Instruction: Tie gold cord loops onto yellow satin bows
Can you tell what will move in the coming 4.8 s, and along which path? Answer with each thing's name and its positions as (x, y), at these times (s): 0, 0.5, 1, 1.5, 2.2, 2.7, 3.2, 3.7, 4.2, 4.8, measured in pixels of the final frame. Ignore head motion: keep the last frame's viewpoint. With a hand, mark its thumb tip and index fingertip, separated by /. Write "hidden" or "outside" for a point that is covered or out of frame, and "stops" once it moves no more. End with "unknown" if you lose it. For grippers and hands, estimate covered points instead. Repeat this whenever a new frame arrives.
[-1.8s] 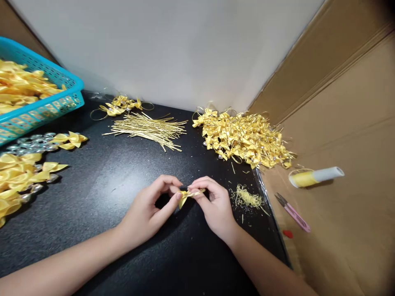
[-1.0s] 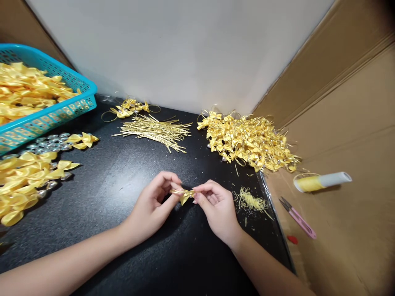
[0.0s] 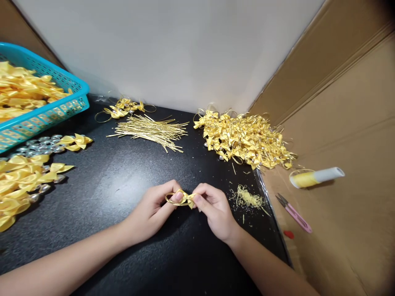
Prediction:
yellow satin bow with gold cord loop: (188, 200) (189, 193) (196, 194) (201, 197) (240, 202) (242, 204) (240, 202) (242, 199) (241, 199) (233, 205)
pink thread snips: (294, 214) (294, 214) (294, 214) (293, 210) (265, 219) (271, 218) (270, 216) (272, 219) (308, 222) (293, 218)
left hand: (183, 195)/(177, 208) (187, 187)/(183, 202) (192, 192)/(189, 193) (199, 206)/(200, 200) (247, 206)/(244, 200) (247, 207)/(245, 201) (244, 206)/(241, 200) (247, 204)/(243, 200) (241, 202)/(237, 196) (225, 211)/(238, 219)
right hand: (193, 195)/(193, 208) (198, 187)/(198, 196) (259, 194)/(256, 192) (291, 211)/(290, 208) (261, 223)/(257, 214) (267, 221)/(263, 215) (267, 219)/(261, 215) (269, 221)/(263, 217) (303, 222)/(298, 220) (296, 219)/(282, 214)

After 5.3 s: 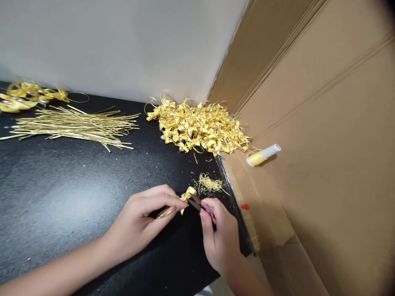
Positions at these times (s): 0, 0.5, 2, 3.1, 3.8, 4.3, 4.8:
yellow satin bow with gold cord loop: (186, 196) (186, 196) (180, 190) (165, 184) hidden hidden hidden
pink thread snips: (206, 209) (206, 207) (254, 197) stops
left hand: (176, 208)/(188, 210) (174, 208)/(187, 210) (174, 195)/(171, 191) (164, 191)/(165, 194) (162, 187)/(161, 184) (162, 186)/(162, 191) (103, 156)/(113, 145)
right hand: (206, 211)/(200, 207) (207, 209)/(201, 208) (251, 195)/(252, 190) (170, 172)/(169, 174) (221, 123)/(221, 123) (235, 127)/(236, 127) (160, 146)/(157, 143)

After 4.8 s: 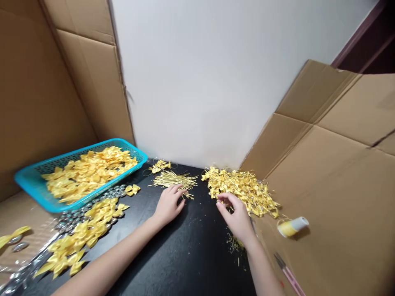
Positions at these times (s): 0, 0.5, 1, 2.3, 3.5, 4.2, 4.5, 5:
white cone spool of yellow thread: (293, 227) (293, 227) (293, 227) (314, 208) (196, 148) (189, 149) (193, 154) (193, 168)
left hand: (184, 200)/(187, 194) (110, 230)/(116, 214) (135, 232)/(141, 222) (204, 202)/(208, 196) (186, 151)/(186, 148) (179, 145)/(177, 149) (182, 148)/(181, 150) (186, 155)/(185, 158)
right hand: (219, 202)/(216, 200) (206, 224)/(203, 226) (190, 243)/(185, 246) (312, 199)/(313, 190) (194, 162)/(191, 166) (175, 194)/(176, 190) (197, 163)/(196, 167) (206, 168)/(205, 170)

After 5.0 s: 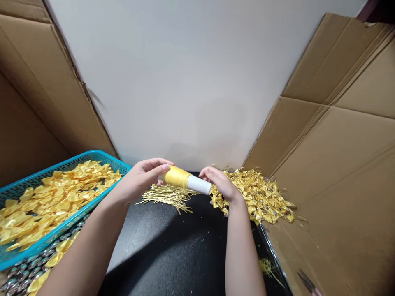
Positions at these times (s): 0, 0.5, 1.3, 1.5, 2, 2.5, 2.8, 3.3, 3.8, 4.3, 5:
white cone spool of yellow thread: (186, 180) (185, 177) (182, 176) (184, 171) (180, 158) (187, 180) (190, 192) (175, 158) (181, 176) (182, 171) (184, 181)
left hand: (173, 166)/(175, 168) (170, 164)/(173, 165) (169, 163)/(171, 164) (173, 165)/(170, 164) (166, 155)/(166, 156) (174, 165)/(178, 166) (181, 174)/(183, 178) (163, 153)/(166, 157) (172, 164)/(173, 169) (172, 162)/(171, 167) (177, 170)/(177, 177)
right hand: (203, 178)/(203, 179) (195, 178)/(196, 189) (198, 169)/(200, 181) (203, 171)/(205, 183) (180, 193)/(181, 189) (186, 173)/(186, 185) (207, 165)/(205, 177) (166, 194)/(179, 207) (195, 176)/(200, 180) (206, 166)/(207, 183) (194, 170)/(196, 156)

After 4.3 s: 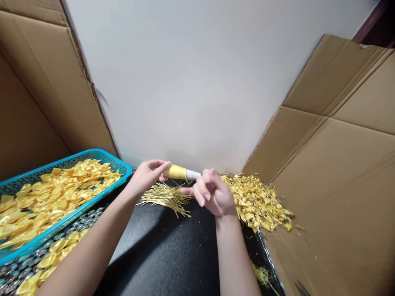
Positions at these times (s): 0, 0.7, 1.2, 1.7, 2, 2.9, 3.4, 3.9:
white cone spool of yellow thread: (183, 173) (187, 184) (181, 168) (187, 191) (185, 184) (189, 196) (175, 159) (188, 193)
left hand: (174, 164)/(172, 169) (179, 172)/(177, 179) (171, 160)/(170, 166) (179, 175)/(176, 182) (179, 171)/(175, 177) (184, 179)/(179, 188) (162, 154)/(163, 161) (179, 171)/(177, 180)
right hand: (208, 170)/(208, 187) (195, 173)/(197, 159) (185, 183)/(173, 177) (193, 175)/(191, 176) (225, 163)/(216, 161) (228, 165)/(223, 164) (183, 185)/(168, 195) unknown

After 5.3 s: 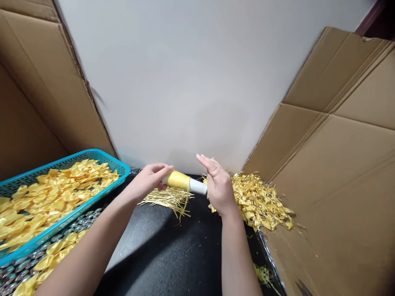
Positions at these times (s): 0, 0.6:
white cone spool of yellow thread: (185, 183) (178, 177)
left hand: (176, 168)/(174, 176) (164, 160)/(166, 169)
right hand: (210, 174)/(194, 157) (178, 184)/(166, 172)

